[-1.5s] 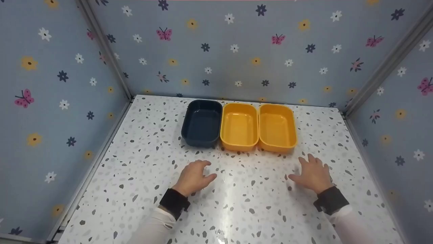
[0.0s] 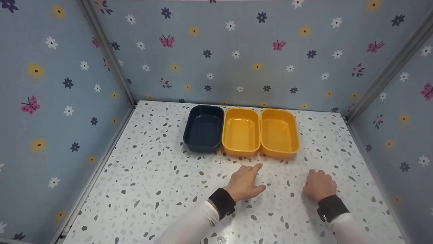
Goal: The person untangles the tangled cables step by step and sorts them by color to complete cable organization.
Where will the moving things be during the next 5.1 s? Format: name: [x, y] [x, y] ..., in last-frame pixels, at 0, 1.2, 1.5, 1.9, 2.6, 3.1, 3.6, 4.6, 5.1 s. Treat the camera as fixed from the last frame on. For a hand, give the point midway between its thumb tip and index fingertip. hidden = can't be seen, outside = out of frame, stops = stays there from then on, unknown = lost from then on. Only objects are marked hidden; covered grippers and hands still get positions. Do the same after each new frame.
tangled bundle of thin cables: hidden [292, 177] [282, 178] [278, 183] [269, 178] [264, 176] [263, 177] [250, 181] [245, 175]
thin yellow cable: hidden hidden hidden hidden hidden hidden hidden [262, 177] [253, 173]
left hand: [258, 172] [272, 181] [274, 180] [278, 178] [269, 173] [263, 171] [261, 173] [248, 179] [245, 172]
right hand: [305, 179] [282, 170] [275, 171] [272, 170] [267, 167] [265, 168] [263, 171] [265, 173] [250, 172]

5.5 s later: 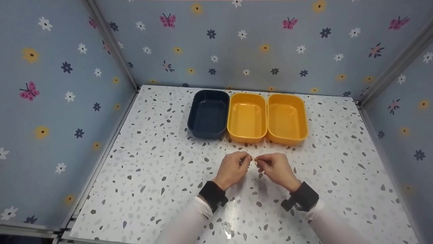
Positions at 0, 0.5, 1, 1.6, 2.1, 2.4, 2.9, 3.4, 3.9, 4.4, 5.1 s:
tangled bundle of thin cables: [244, 161] [239, 162] [238, 161] [244, 161] hidden hidden hidden [240, 165] [242, 171] stops
thin yellow cable: [254, 160] [256, 159] [253, 160] [253, 163] [251, 161] [253, 158] [257, 156] [255, 160] [264, 146] [279, 131] [285, 131]
left hand: [245, 156] [240, 159] [239, 158] [246, 157] [243, 154] [241, 159] [233, 164] [237, 163] [237, 168] stops
right hand: [251, 158] [262, 156] [255, 158] [247, 160] [247, 155] [254, 149] [262, 147] [260, 150] [267, 140] [282, 128] [289, 126]

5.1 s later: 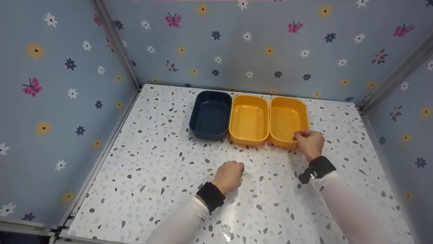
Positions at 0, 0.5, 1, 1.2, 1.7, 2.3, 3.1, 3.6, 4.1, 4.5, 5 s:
right hand: [291, 129] [289, 132] [282, 132] [276, 134] [266, 139] [248, 157] [237, 175] [238, 173] [236, 175] [239, 175] [252, 161]

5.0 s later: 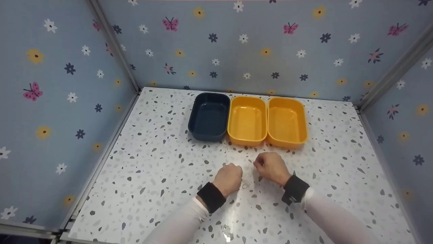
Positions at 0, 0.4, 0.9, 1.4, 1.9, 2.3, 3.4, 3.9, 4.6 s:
left hand: [232, 175] [232, 175] [233, 173] [233, 171] [235, 173] [234, 172] [239, 176] [241, 174] [239, 178]
right hand: [250, 161] [241, 161] [239, 173] [243, 174] [244, 175] [245, 179] [251, 171] [245, 171] [257, 162]

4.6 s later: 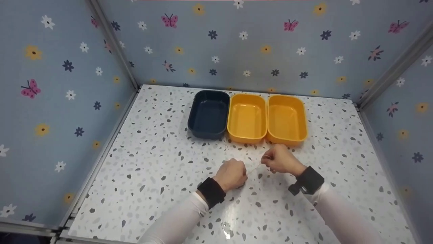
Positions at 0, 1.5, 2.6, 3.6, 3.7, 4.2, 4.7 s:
thin yellow cable: [255, 167] [250, 176] [253, 168] [251, 167] [251, 168] [254, 167] [264, 160]
right hand: [257, 160] [248, 174] [243, 165] [242, 165] [243, 165] [245, 166] [254, 158]

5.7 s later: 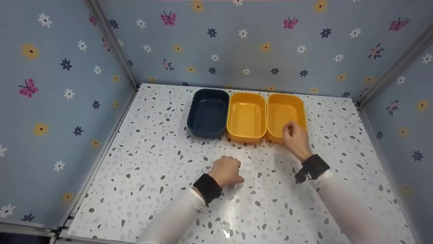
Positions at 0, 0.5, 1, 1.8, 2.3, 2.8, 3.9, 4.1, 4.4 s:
left hand: [233, 173] [231, 174] [231, 173] [236, 172] [234, 168] [236, 165] stops
right hand: [279, 125] [286, 120] [282, 122] [281, 116] [271, 119] [255, 142] [243, 166] stops

